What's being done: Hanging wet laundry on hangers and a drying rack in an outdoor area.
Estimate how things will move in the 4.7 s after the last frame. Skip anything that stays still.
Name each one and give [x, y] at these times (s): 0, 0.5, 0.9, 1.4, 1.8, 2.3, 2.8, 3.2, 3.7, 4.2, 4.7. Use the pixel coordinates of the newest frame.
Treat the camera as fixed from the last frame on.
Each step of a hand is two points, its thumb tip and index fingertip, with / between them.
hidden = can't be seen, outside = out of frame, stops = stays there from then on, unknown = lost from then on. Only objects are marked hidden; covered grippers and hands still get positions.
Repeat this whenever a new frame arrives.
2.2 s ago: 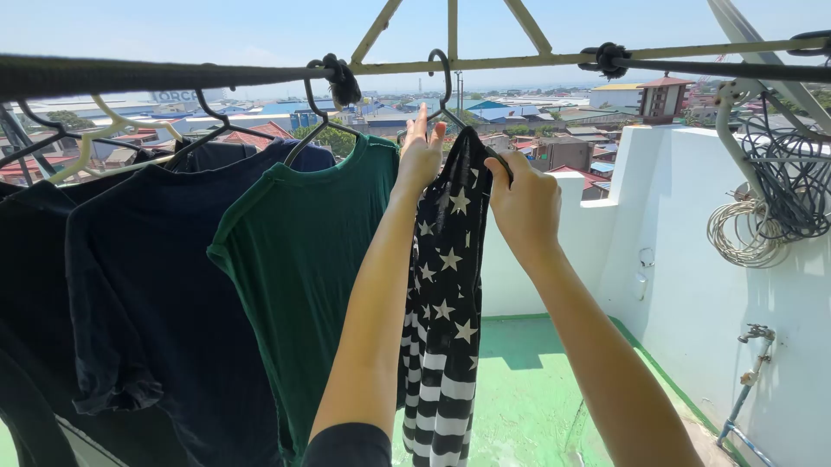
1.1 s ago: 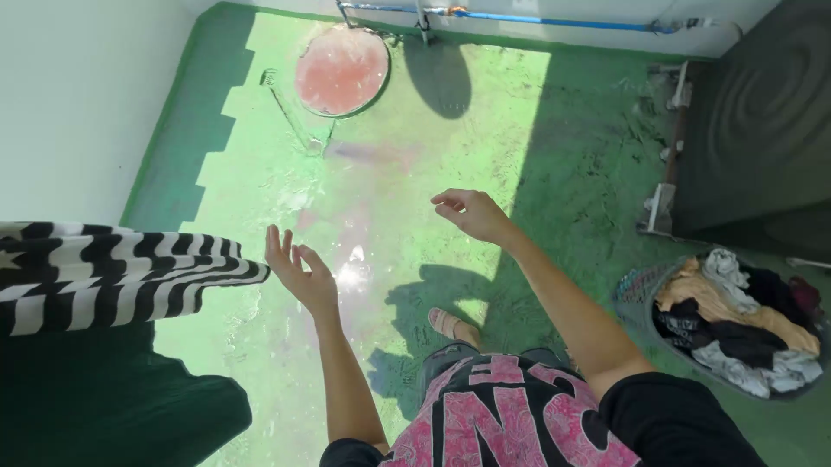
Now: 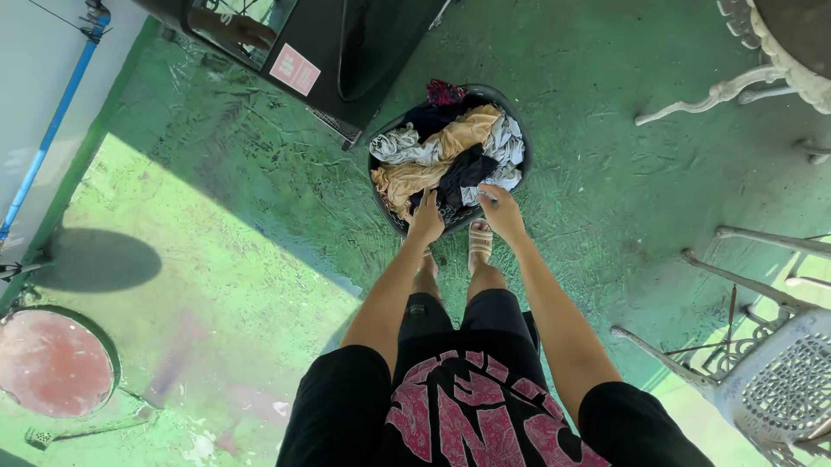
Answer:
peach T-shirt: [439, 156] [457, 158] [454, 176] [468, 187] [440, 159] [425, 163] [441, 151] [482, 156] [527, 154] [474, 214] [464, 189]
left hand: [440, 211]/[433, 188] [467, 195]/[462, 186] [447, 162]/[431, 147] [444, 196]/[446, 186] [352, 230]/[368, 200] [402, 192]/[414, 151] [350, 211]/[358, 200] [499, 235]/[464, 201] [530, 214]/[527, 198] [507, 190]/[501, 201] [387, 224]/[399, 222]
right hand: [480, 194]/[480, 183] [494, 155]/[491, 141] [484, 175]/[485, 167] [511, 165]/[499, 157] [562, 78]/[541, 78] [491, 216]/[462, 167] [550, 110]/[527, 123] [483, 138]/[466, 144] [530, 136]/[515, 139] [509, 209]/[499, 175] [491, 230]/[470, 220]

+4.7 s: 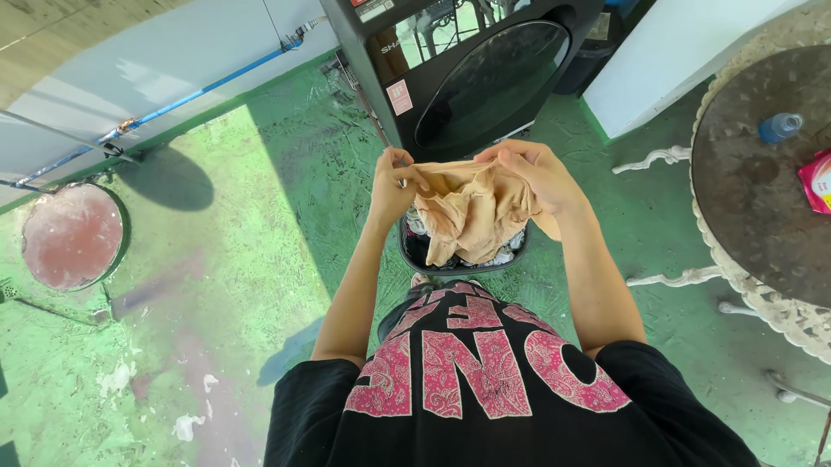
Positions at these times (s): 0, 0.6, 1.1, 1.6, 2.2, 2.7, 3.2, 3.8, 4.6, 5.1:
peach T-shirt: [475, 210] [472, 210] [462, 177] [411, 163] [406, 201] [407, 210] [382, 184] [401, 208] [346, 222] [355, 212]
white plastic hanger: hidden hidden hidden hidden outside outside outside [385, 138] [453, 93] [322, 155]
left hand: [413, 183]/[424, 180] [473, 151]/[472, 151] [408, 196]/[402, 184] [327, 120]/[316, 119] [314, 155]/[308, 157] [389, 177]/[391, 176] [331, 121]/[336, 105] [384, 160]/[389, 154] [310, 192]/[325, 168] [264, 198]/[282, 169]
right hand: [494, 165]/[483, 158] [476, 169]/[500, 146] [498, 158]/[489, 114] [497, 123]/[477, 95] [465, 186]/[450, 180] outside outside [412, 131]/[407, 64] [465, 110]/[447, 115] [381, 148]/[369, 152]

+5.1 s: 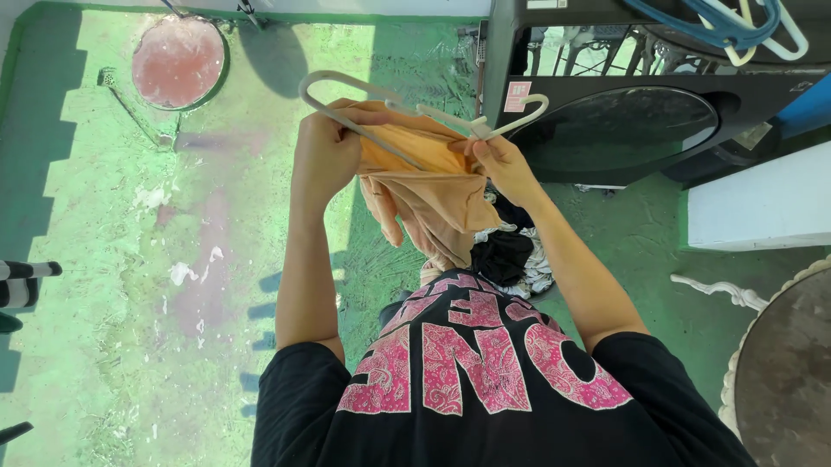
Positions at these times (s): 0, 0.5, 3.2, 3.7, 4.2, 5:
peach T-shirt: [428, 188] [462, 169] hidden [400, 86] [309, 174] [177, 270]
white plastic hanger: [435, 123] [516, 125] hidden hidden [219, 154] outside
left hand: [359, 136]/[388, 117] [380, 118]/[391, 115] unknown
right hand: [481, 141]/[467, 139] [567, 140]/[560, 142] unknown

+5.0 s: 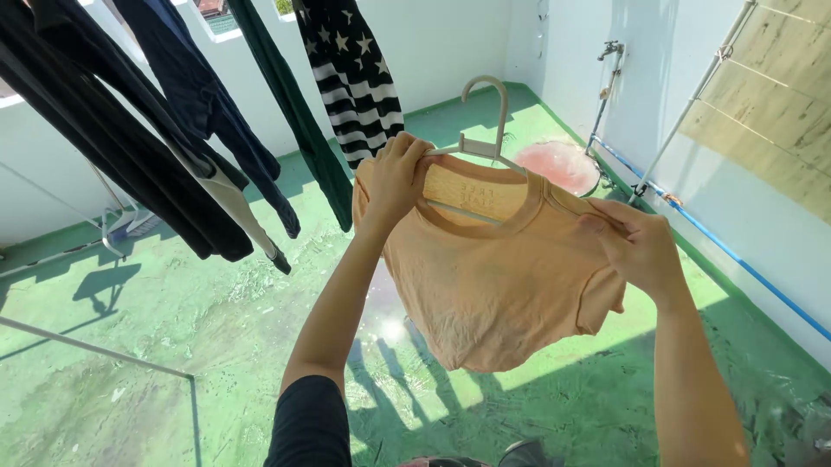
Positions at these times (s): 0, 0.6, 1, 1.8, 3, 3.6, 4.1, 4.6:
peach T-shirt: [480, 275] [447, 178] [381, 57] outside [481, 303] stops
white plastic hanger: [480, 162] [429, 31] outside outside hidden hidden hidden hidden
left hand: [433, 156]/[431, 151] [395, 34]/[392, 18] outside outside [539, 357]/[549, 358] outside outside outside
right hand: [588, 224]/[588, 205] [519, 95]/[522, 71] outside outside [598, 438]/[594, 431] outside outside outside

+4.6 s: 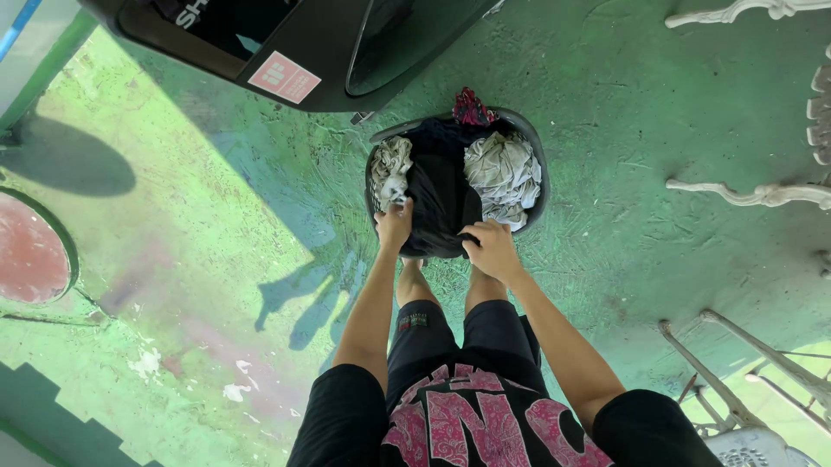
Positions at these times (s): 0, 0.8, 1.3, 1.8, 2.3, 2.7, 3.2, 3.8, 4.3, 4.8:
black shorts: [438, 205] [398, 231] [307, 293] [387, 295] [364, 272] [265, 321] [244, 315] [126, 262] outside hidden
left hand: [408, 207]/[401, 209] [275, 311]/[249, 255] outside [377, 368]/[329, 336] [259, 336]/[247, 332] [269, 363]/[193, 366] [158, 427]/[95, 417] outside outside unknown
right hand: [467, 242]/[462, 233] [494, 267]/[470, 212] [441, 338]/[429, 296] [296, 409]/[269, 396] [336, 370]/[295, 347] [189, 454]/[160, 459] [170, 342]/[136, 331] [191, 273]/[167, 244] outside unknown

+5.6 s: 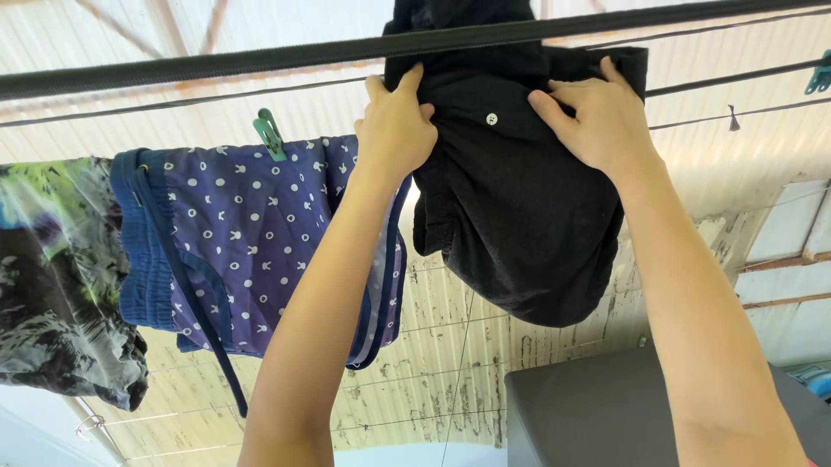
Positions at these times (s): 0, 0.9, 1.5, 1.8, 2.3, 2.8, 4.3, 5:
black shorts: [519, 182] [490, 169] [493, 172] [486, 174] [484, 198] [549, 162] [463, 149] [463, 161]
teal clothespin: [819, 74] [819, 74] [815, 33] [585, 64] [483, 91] [535, 57] [535, 57] hidden
left hand: [419, 105]/[421, 53] [477, 108]/[445, 63] [480, 89]/[462, 70] [469, 96]/[460, 82] [461, 111]/[464, 100] [547, 116]/[566, 58] [696, 65]/[724, 36] [580, 248]/[592, 236]
right hand: [546, 96]/[561, 70] [800, 86]/[816, 35] outside [630, 80]/[612, 61] [502, 122]/[488, 101] [709, 91]/[718, 41] outside [645, 344]/[647, 340]

